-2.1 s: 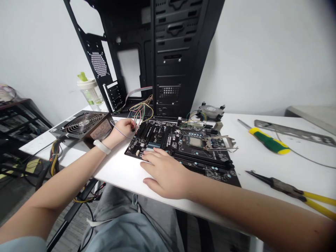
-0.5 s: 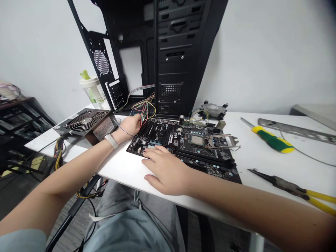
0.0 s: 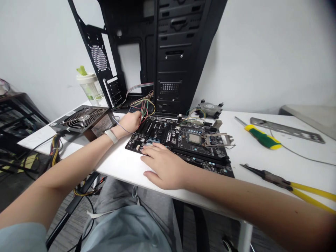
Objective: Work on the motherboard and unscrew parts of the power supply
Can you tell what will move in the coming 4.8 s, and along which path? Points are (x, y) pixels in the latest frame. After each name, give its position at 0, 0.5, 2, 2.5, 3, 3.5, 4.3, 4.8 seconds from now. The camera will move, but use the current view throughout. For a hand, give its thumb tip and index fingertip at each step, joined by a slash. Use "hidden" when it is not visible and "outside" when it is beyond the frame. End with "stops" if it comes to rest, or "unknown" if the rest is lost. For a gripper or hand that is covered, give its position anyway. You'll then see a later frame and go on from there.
left hand: (145, 122)/(141, 118) (145, 121)/(142, 117) (143, 117)/(139, 117) (143, 118)/(141, 119) (146, 120)/(142, 119) (145, 121)/(141, 118) (144, 118)/(139, 116) (140, 124)/(135, 123)

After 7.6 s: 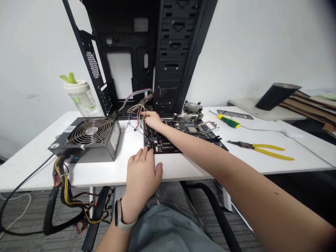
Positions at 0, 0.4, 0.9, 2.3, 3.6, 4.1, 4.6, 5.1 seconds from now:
left hand: (156, 162)/(152, 150) (155, 161)/(152, 150) (157, 162)/(152, 151) (158, 162)/(153, 150) (185, 169)/(181, 155) (200, 173)/(180, 150) (198, 181)/(180, 152) (198, 181)/(179, 152)
right hand: (137, 116)/(139, 114) (139, 118)/(141, 116) (139, 119)/(142, 116) (139, 118)/(142, 115) (180, 126)/(183, 124) (171, 123)/(172, 123) (170, 121)/(172, 121) (170, 121)/(171, 120)

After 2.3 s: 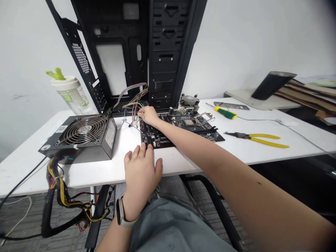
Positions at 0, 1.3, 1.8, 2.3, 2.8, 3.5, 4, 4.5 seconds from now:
CPU cooler fan cable: (181, 104) (183, 107) (181, 105) (179, 107) (181, 106) (190, 95) (212, 90) (215, 99)
left hand: (156, 158)/(150, 146) (183, 163)/(179, 149) (198, 167)/(178, 145) (197, 174)/(177, 146) stops
right hand: (135, 114)/(138, 111) (177, 120)/(180, 119) (167, 118)/(169, 117) (167, 116)/(169, 115) (167, 116)/(168, 115) (180, 103)/(177, 101) (218, 88)/(219, 91) (227, 95)/(232, 95)

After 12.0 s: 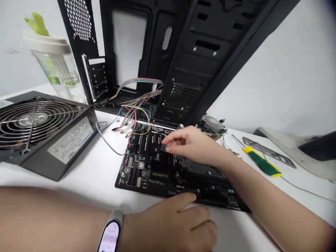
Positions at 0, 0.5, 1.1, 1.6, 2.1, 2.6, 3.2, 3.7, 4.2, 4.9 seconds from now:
silver coin cell battery: (164, 148) (163, 147) (162, 147) (161, 150) (160, 151) (160, 155) hidden hidden hidden hidden
left hand: (214, 248)/(208, 240) outside outside outside outside outside (199, 219)/(192, 215) (155, 147)/(156, 148) stops
right hand: (164, 149)/(160, 148) (163, 147)/(157, 146) (163, 150)/(157, 148) (161, 152)/(159, 151) (161, 152)/(161, 154) (161, 152)/(163, 156) (164, 153)/(164, 160) (164, 153)/(158, 155) stops

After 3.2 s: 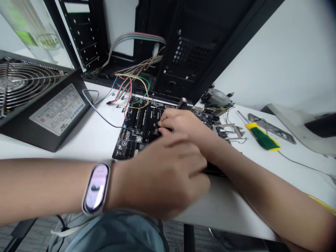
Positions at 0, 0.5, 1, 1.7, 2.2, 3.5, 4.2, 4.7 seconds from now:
metal CPU socket cover bracket: (230, 132) (230, 132) (230, 132) (230, 132) (230, 132) (230, 132) (229, 128) (216, 129)
left hand: (192, 182)/(186, 180) (152, 121)/(154, 123) (155, 120)/(152, 122) (153, 120)/(151, 123) (152, 120)/(155, 120) (162, 123)/(159, 121) stops
right hand: (162, 127)/(162, 134) (162, 128)/(156, 130) (162, 127)/(157, 129) (163, 127)/(158, 129) (173, 119)/(161, 122) (247, 98)/(235, 97) (232, 127)/(224, 119) (212, 135)/(202, 119)

